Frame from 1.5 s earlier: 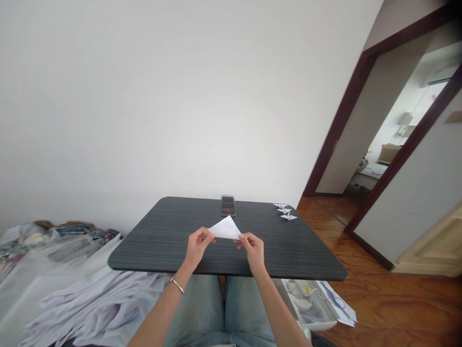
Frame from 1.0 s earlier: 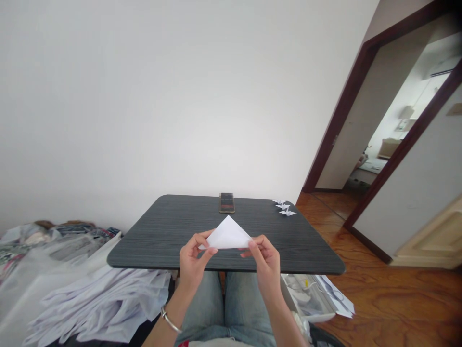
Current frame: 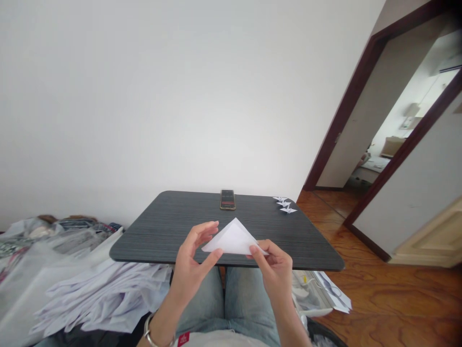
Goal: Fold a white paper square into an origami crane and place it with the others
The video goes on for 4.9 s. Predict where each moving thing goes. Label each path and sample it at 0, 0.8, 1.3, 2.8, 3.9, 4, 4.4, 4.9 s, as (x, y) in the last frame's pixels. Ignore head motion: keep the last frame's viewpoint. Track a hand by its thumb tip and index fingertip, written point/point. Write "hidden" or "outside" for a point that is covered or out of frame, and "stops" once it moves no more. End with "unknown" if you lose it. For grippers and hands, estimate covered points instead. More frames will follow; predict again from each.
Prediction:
white origami paper sheet: (235, 240) (230, 249) (231, 249) (227, 244) stops
left hand: (221, 248)/(215, 227) (224, 242)/(222, 232) (223, 243)/(227, 236) (218, 238)/(218, 233) stops
right hand: (251, 246)/(251, 259) (246, 249)/(246, 263) (245, 248)/(246, 262) (251, 246)/(246, 254) (252, 246)/(252, 246) (255, 245)/(256, 243) (252, 244)/(253, 251) (251, 245)/(254, 252)

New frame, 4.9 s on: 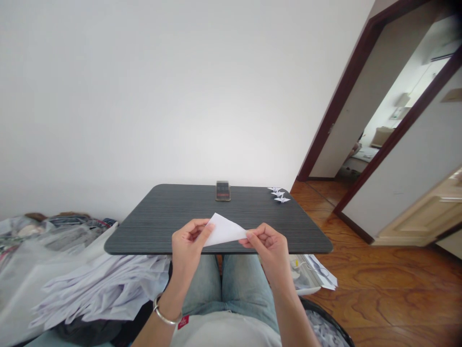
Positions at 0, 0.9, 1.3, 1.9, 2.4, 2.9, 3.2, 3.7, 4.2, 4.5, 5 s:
left hand: (214, 225)/(213, 224) (212, 226)/(211, 226) (210, 225)/(208, 225) (210, 224)/(208, 225) (211, 225)/(209, 226) (213, 225)/(211, 227) (220, 229)/(214, 222) (222, 234)/(214, 217) (213, 229)/(207, 228) (208, 226)/(200, 230) (205, 224)/(200, 227)
right hand: (246, 232)/(249, 238) (248, 226)/(246, 238) (256, 223)/(248, 233) (255, 225)/(248, 239) (250, 227)/(246, 239) (243, 229)/(242, 240) (247, 227)/(242, 240) (242, 230)/(243, 238) (231, 235)/(231, 244) (234, 233)/(233, 243) (235, 233)/(232, 244)

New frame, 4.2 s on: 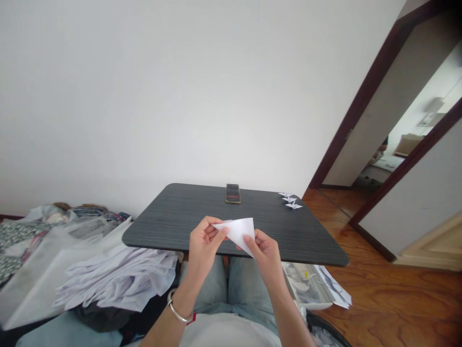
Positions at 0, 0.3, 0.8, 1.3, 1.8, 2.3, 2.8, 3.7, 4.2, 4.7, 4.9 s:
left hand: (228, 228)/(222, 226) (224, 225)/(215, 228) (221, 223)/(215, 225) (230, 228)/(221, 223) (217, 222)/(214, 223) (210, 222)/(213, 219) (220, 226)/(216, 229) (223, 228)/(215, 229) (223, 226)/(213, 230) (220, 225)/(212, 228) (218, 224)/(210, 223)

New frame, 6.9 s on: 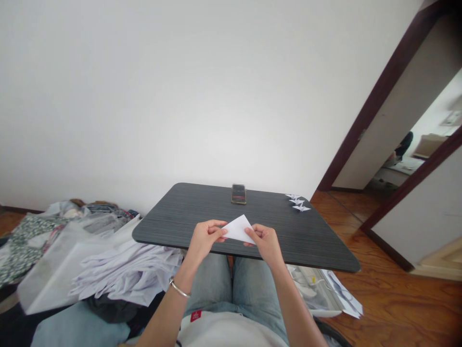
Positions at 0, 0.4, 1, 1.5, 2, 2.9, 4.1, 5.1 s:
left hand: (229, 230)/(228, 225) (227, 233)/(228, 230) (240, 258)/(245, 244) (240, 257)/(244, 242) (241, 258)/(244, 241) (234, 254)/(240, 238) (230, 256)/(238, 240) (235, 259)/(243, 241)
right hand: (244, 228)/(245, 237) (244, 231)/(244, 239) (246, 231)/(246, 237) (246, 230)/(246, 235) (250, 252)/(246, 238) (242, 256)/(245, 241) stops

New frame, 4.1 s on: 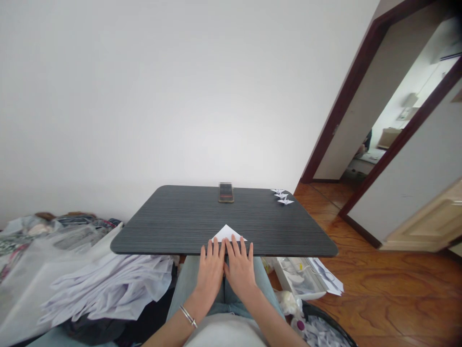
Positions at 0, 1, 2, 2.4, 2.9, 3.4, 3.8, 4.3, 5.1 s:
left hand: (218, 258)/(225, 241) (223, 261)/(230, 242) (217, 260)/(221, 243) (219, 258)/(222, 242) (222, 258)/(225, 242) (230, 256)/(235, 238) (229, 253)/(234, 237) (231, 252)/(236, 236) (233, 253)/(239, 235)
right hand: (225, 258)/(226, 239) (228, 259)/(230, 240) (232, 258)/(239, 242) (234, 252)/(246, 234) (232, 253)/(241, 233) (233, 255)/(235, 235) (234, 253)/(234, 235) (235, 253)/(240, 234) (238, 252)/(239, 235)

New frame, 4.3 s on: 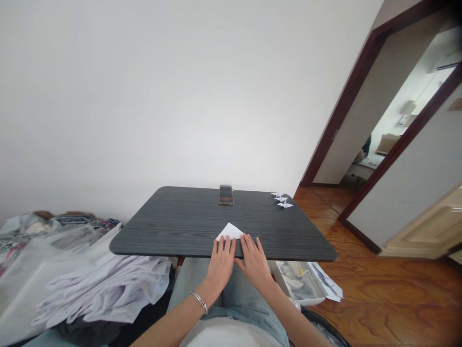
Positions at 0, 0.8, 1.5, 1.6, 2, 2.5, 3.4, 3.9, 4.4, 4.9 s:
left hand: (231, 255)/(235, 238) (232, 256)/(239, 238) (224, 255)/(227, 238) (223, 255)/(226, 238) (228, 257)/(232, 238) (225, 255)/(228, 240) (221, 255)/(227, 241) (216, 255)/(220, 243) (212, 257)/(217, 244) (222, 256)/(225, 240)
right hand: (234, 256)/(240, 237) (237, 255)/(239, 238) (233, 256)/(244, 237) (233, 256)/(244, 237) (232, 258)/(237, 238) (231, 258)/(237, 238) (231, 267)/(231, 239) (238, 260)/(245, 239) (236, 263)/(240, 239) (231, 270)/(230, 239)

